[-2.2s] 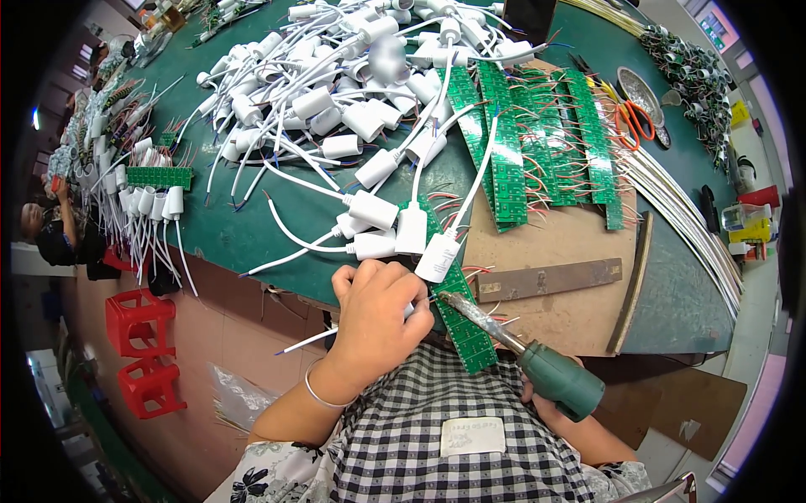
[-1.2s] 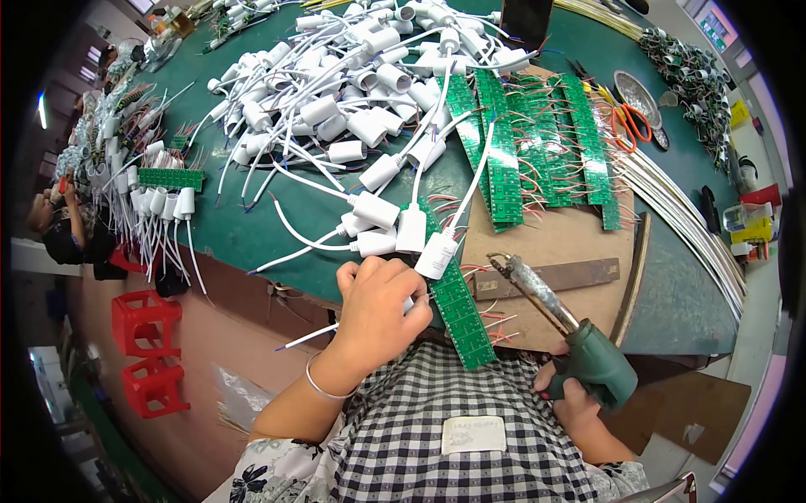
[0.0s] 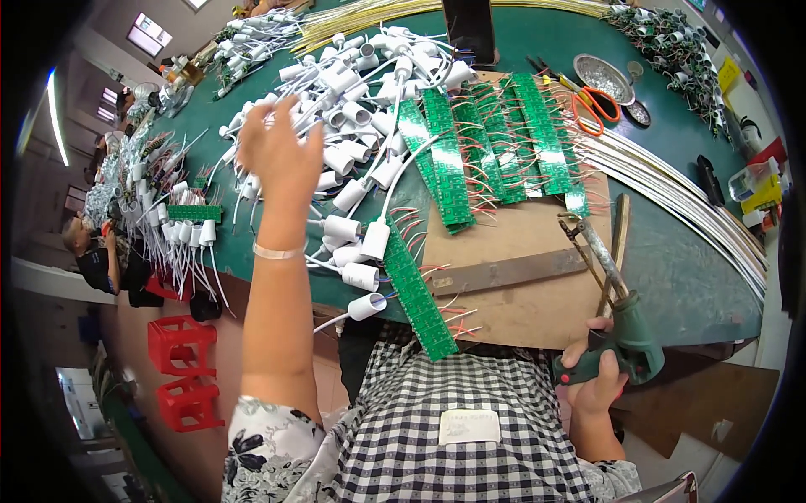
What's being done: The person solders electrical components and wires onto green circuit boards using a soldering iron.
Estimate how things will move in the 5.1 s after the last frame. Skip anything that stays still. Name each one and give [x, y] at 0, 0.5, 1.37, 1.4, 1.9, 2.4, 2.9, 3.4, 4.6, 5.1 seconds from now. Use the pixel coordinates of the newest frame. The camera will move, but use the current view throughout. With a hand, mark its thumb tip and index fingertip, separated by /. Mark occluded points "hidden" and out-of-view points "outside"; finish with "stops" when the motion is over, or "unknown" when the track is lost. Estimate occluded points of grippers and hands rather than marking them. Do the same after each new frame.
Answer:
green soldering gun: [628, 324] [633, 326] [611, 328] [610, 325] [560, 344] [542, 371] [531, 366] [533, 368] [521, 369] [553, 354]
white lamp socket with cable: hidden hidden [313, 206] [322, 237] [385, 333] [396, 330] stops
left hand: [315, 127]/[292, 99] [281, 48]/[297, 43] [327, 230]/[321, 200] [329, 249]/[319, 219] [391, 328]/[385, 321] [395, 318]/[392, 312] stops
right hand: [608, 353]/[609, 318] [612, 354]/[615, 317] [589, 360]/[594, 316] [588, 360]/[593, 317] [539, 383]/[538, 338] [519, 393]/[525, 361] [509, 390]/[507, 368] [507, 390]/[508, 364] [505, 388]/[511, 355] [530, 384]/[535, 343]

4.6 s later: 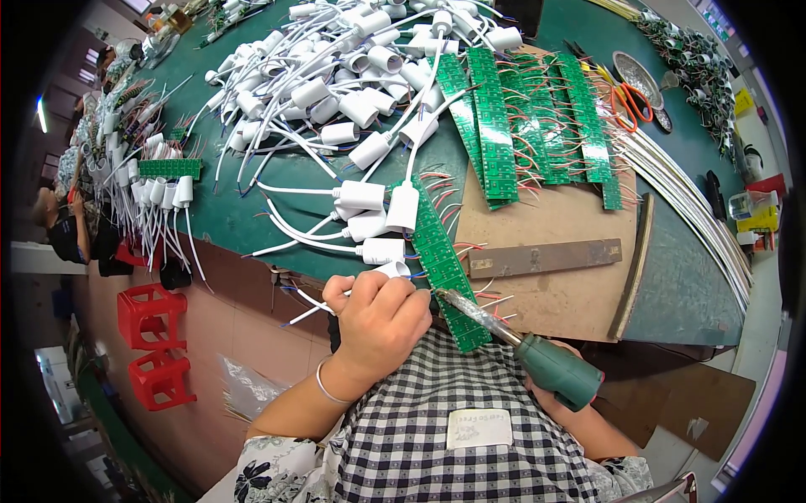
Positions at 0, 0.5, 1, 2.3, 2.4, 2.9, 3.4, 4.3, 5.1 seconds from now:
green soldering gun: [544, 360] [577, 346] [581, 339] [617, 311] [618, 313] [606, 327] [585, 351] [557, 370] [562, 371]
white lamp socket with cable: [411, 314] [411, 314] [411, 310] [410, 267] stops
white lamp socket with cable: [368, 151] [368, 151] [368, 151] [380, 147] [383, 140] [119, 142] [409, 327] [413, 322] [416, 321]
left hand: [421, 304]/[420, 299] [420, 302]/[419, 300] [420, 306]/[425, 295] [376, 175]/[359, 156] [374, 165]/[362, 152] [96, 156]/[120, 94] [423, 323]/[419, 318] [429, 317]/[425, 317] [429, 319]/[425, 317]
right hand: [525, 379]/[536, 345] [555, 376]/[558, 333] [563, 369]/[567, 328] [597, 332]/[584, 318] [598, 335]/[586, 316] [586, 356]/[585, 319] [560, 386]/[555, 344] [532, 389]/[533, 372] [533, 390]/[539, 367]

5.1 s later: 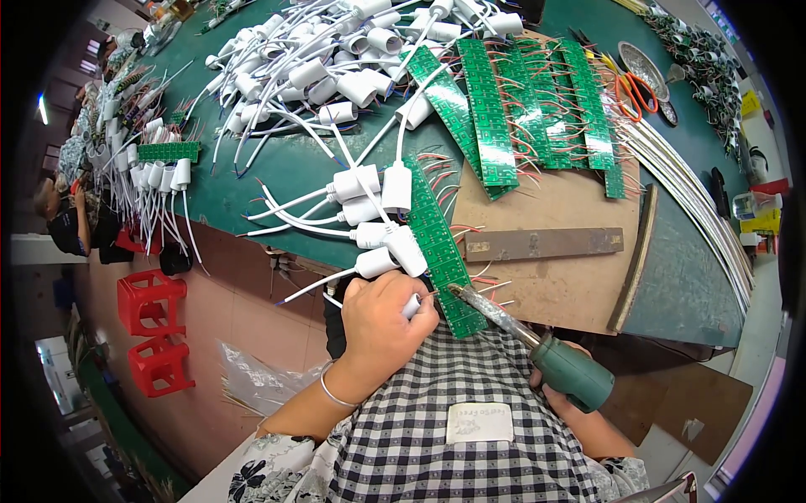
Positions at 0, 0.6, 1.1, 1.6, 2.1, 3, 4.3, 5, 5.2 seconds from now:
green soldering gun: [559, 362] [559, 360] [549, 357] [564, 357] [567, 352] [624, 323] [612, 311] [621, 319] [623, 321]
white lamp socket with cable: [412, 304] [408, 307] [411, 304] [411, 303] [411, 304] [444, 271] stops
white lamp socket with cable: hidden hidden hidden hidden hidden hidden [402, 48] [409, 95] [411, 75]
white lamp socket with cable: hidden hidden hidden hidden hidden hidden [376, 79] [370, 121] [368, 132]
left hand: [426, 303]/[421, 301] [424, 302]/[420, 297] [426, 299]/[420, 297] [425, 298]/[419, 296] [427, 303]/[420, 293] [425, 86]/[413, 75] [269, 114]/[271, 104] [407, 108]/[407, 78] [418, 97]/[414, 57]
right hand: [530, 380]/[536, 356] [530, 381]/[534, 357] [529, 376]/[527, 357] [538, 375]/[545, 337] [540, 370]/[544, 337] [602, 351]/[605, 310] [593, 341]/[592, 300] [600, 346]/[604, 301] [602, 350]/[605, 307]

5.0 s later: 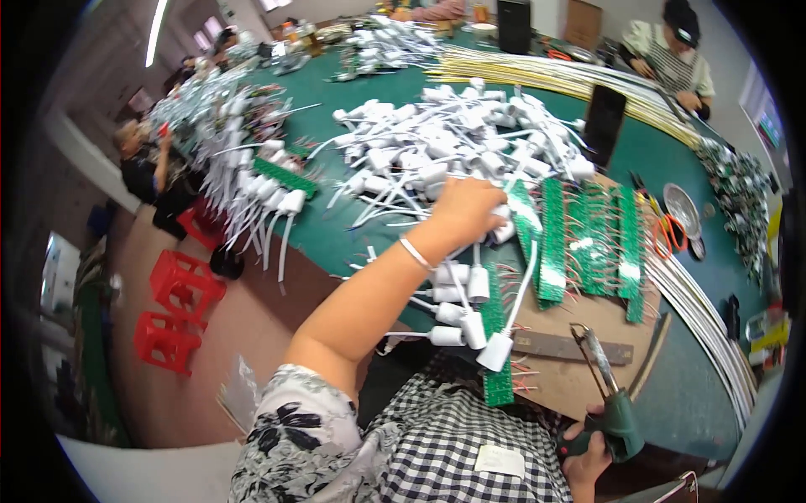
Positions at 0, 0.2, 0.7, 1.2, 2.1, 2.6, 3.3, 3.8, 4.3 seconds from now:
green soldering gun: [618, 416] [620, 419] [591, 438] [562, 460] [564, 466] [565, 461] [555, 457] [552, 455] [586, 447]
white lamp socket with cable: [500, 214] [512, 206] [453, 392] [453, 383] [457, 385] [458, 387] [453, 383] [457, 384] [475, 377]
left hand: [496, 224]/[502, 200] [512, 223]/[518, 194] [470, 400]/[467, 393] [472, 387]/[471, 387] [473, 387]/[468, 387] [473, 389]/[469, 386] [469, 386]/[465, 386] [471, 388]/[467, 386] [484, 382]/[479, 379]
right hand: [597, 434]/[608, 402] [598, 438]/[608, 408] [573, 459]/[579, 425] [540, 473]/[556, 443] [538, 474]/[547, 454] [537, 474]/[554, 445] [533, 467]/[541, 448] [525, 469]/[548, 438] [566, 454]/[565, 436]

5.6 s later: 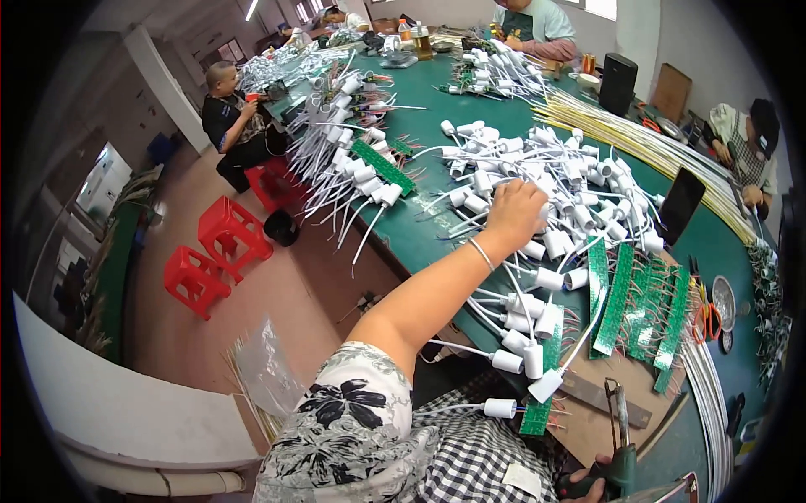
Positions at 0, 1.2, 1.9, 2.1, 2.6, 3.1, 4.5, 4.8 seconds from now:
green soldering gun: [622, 465] [621, 467] [604, 429] [612, 439] [593, 485] outside stops
white lamp socket with cable: [542, 211] [512, 417] [539, 437] [520, 443] [486, 418] stops
left hand: [541, 219]/[544, 199] [509, 425]/[512, 414] [551, 443]/[546, 446] [526, 452]/[524, 447] [498, 420]/[500, 416] stops
right hand: [601, 476]/[606, 455] [599, 475]/[596, 464] [563, 446]/[574, 428] [564, 449]/[572, 436] [567, 497]/[571, 473] outside/[547, 497] stops

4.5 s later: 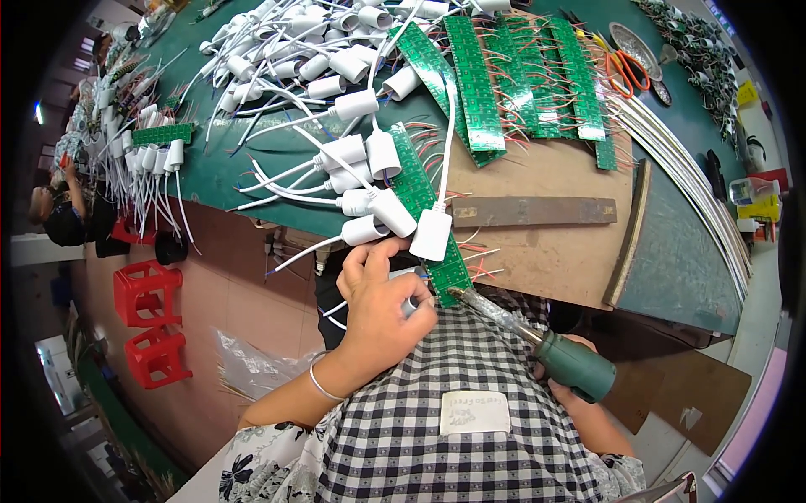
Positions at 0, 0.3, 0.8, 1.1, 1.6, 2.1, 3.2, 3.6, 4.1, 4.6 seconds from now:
green soldering gun: [562, 357] [559, 355] [553, 353] [552, 354] [601, 316] [619, 256] [597, 198] [630, 213] [611, 208] [624, 220]
white lamp socket with cable: [411, 307] [407, 304] [407, 299] [407, 301] [415, 297] [426, 286] [415, 302] stops
left hand: [424, 309]/[420, 306] [423, 307]/[419, 303] [422, 302]/[420, 297] [422, 304]/[420, 300] [427, 298]/[425, 293] [442, 289]/[436, 286] outside outside unknown
right hand: [537, 378]/[540, 358] [536, 377]/[539, 355] [531, 373]/[533, 354] [530, 373]/[531, 356] [581, 345]/[581, 299] [608, 285]/[593, 264] [598, 232]/[583, 183] [624, 237]/[605, 186] [608, 237]/[581, 183] [623, 243]/[605, 188]

